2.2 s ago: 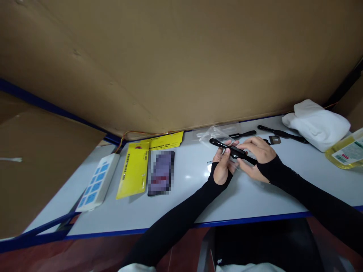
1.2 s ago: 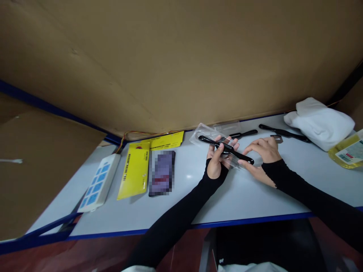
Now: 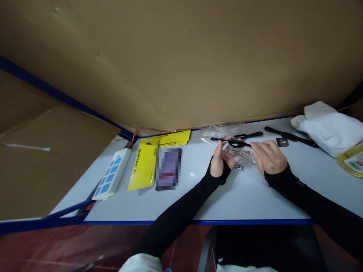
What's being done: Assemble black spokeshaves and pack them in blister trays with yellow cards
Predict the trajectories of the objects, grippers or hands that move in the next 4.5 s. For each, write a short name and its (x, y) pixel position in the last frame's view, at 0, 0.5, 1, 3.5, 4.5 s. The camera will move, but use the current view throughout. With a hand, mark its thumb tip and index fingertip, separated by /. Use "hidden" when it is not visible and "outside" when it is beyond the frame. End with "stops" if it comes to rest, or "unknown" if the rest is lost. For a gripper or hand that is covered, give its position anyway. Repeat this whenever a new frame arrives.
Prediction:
black assembled spokeshave: (235, 143) (241, 162) (234, 174) (218, 154) (237, 169)
clear plastic blister tray: (233, 154) (213, 174) (222, 184) (222, 160) (239, 169)
yellow backing card: (174, 138) (174, 138) (174, 138) (232, 138) (288, 128)
left hand: (221, 138)/(230, 138) (227, 143)/(243, 154) (238, 183)/(248, 168) (207, 131)/(220, 134) (248, 168)/(251, 158)
right hand: (254, 152)/(246, 146) (264, 149)/(252, 149) (251, 164)/(241, 163) (253, 150)/(247, 149) (281, 133)/(282, 129)

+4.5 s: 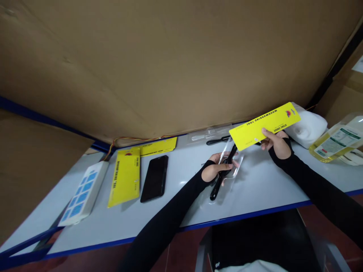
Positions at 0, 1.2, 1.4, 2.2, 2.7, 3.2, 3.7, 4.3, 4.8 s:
black assembled spokeshave: (225, 168) (199, 147) (200, 146) (203, 148) (189, 141) hidden hidden hidden hidden
clear plastic blister tray: (227, 168) (203, 144) (204, 143) (196, 146) (181, 140) (184, 139) hidden hidden hidden
yellow backing card: (265, 125) (270, 137) (273, 133) (253, 145) (228, 146) (218, 150) (221, 149) (225, 149) (224, 147)
left hand: (235, 166)/(237, 156) (199, 140)/(191, 145) (199, 139)/(192, 144) (214, 145)/(201, 137) (195, 136)/(194, 131) (208, 141)/(211, 135) (216, 143)/(216, 139) (196, 134)/(197, 128) (197, 136)/(197, 130)
right hand: (260, 131)/(262, 127) (255, 137)/(254, 142) (257, 136)/(255, 143) (246, 146)/(248, 162) (246, 149)/(253, 150) (240, 149)/(245, 157) (241, 151)/(247, 151) (245, 151)/(251, 144) (250, 148)/(251, 141)

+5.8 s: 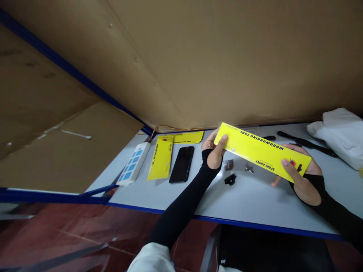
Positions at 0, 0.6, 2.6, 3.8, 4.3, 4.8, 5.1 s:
yellow backing card: (261, 152) (260, 150) (154, 159) (147, 158) stops
black spokeshave body: (305, 143) (305, 143) (305, 143) (236, 147) (239, 144) (253, 155) (262, 161)
square metal blade: (297, 147) (297, 147) (297, 147) (297, 147) (301, 149) (293, 143) (287, 138)
left hand: (227, 134)/(223, 125) (228, 134)/(228, 133) (175, 147)/(168, 147) (238, 139)/(239, 140) (240, 141)/(239, 136) (254, 153)/(253, 148) (251, 151)/(254, 152)
right hand: (280, 158)/(283, 147) (276, 160)/(282, 148) (280, 154)/(277, 152) (281, 150)/(285, 142) (296, 156)/(298, 146) unknown

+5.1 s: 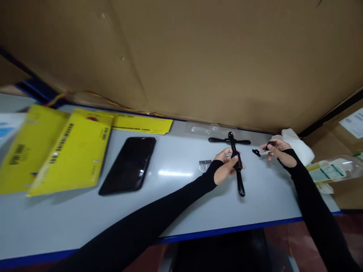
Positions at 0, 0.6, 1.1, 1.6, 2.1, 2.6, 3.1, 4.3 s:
black spokeshave body: (237, 162) (230, 163) (235, 174) (233, 177) (232, 177) (239, 164) (238, 159) (242, 173)
square metal blade: (270, 146) (254, 156) (244, 171) (239, 173) (238, 176) (247, 162) (247, 158) (252, 172)
left hand: (244, 154)/(238, 154) (243, 170)/(240, 156) (245, 183)/(250, 175) (249, 179)/(250, 177) (244, 187)/(251, 171) (231, 152)/(242, 156) (248, 159)/(245, 166) (253, 174)/(244, 177)
right hand: (266, 147)/(268, 146) (253, 159)/(251, 151) (246, 168)/(245, 168) (237, 171)/(241, 169) (241, 174)/(241, 174) (250, 159)/(250, 162) (251, 157)/(250, 161) (255, 169)/(251, 175)

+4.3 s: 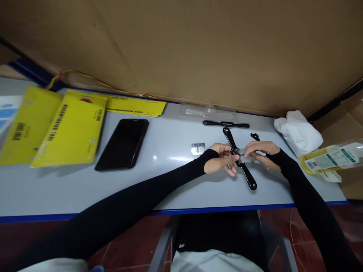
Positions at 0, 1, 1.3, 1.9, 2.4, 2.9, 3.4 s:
black spokeshave body: (239, 158) (237, 150) (235, 149) (236, 148) (227, 137) (230, 142) (232, 144)
square metal blade: (244, 156) (238, 148) (237, 146) (238, 147) (228, 136) (232, 141) hidden
small black cap iron: (255, 137) (255, 137) (255, 137) (255, 137) (255, 137) (256, 130) (235, 142)
left hand: (245, 157)/(236, 161) (242, 147)/(236, 153) (241, 146)/(234, 151) (242, 145)/(234, 151) (230, 132)/(224, 139) (235, 137)/(225, 144) (235, 138)/(231, 144)
right hand: (250, 153)/(245, 159) (240, 155)/(237, 144) (236, 152)/(234, 148) (237, 154)/(234, 146) (255, 141)/(257, 133) (257, 131)/(252, 132) (239, 147)/(234, 146)

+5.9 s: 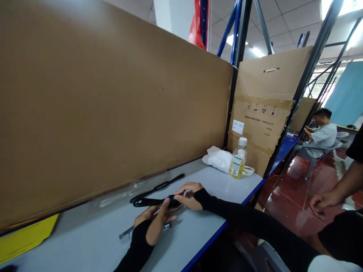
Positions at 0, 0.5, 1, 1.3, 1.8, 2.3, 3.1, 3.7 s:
small black cap iron: (173, 200) (166, 201) (166, 200) (167, 200) (168, 200) (165, 202) (170, 203) (170, 203)
left hand: (172, 199)/(168, 206) (169, 194)/(166, 204) (167, 195)/(163, 206) (168, 195)/(163, 206) (167, 194)/(165, 205) (169, 198)/(168, 205) (172, 202)/(165, 206) (168, 201)/(166, 214)

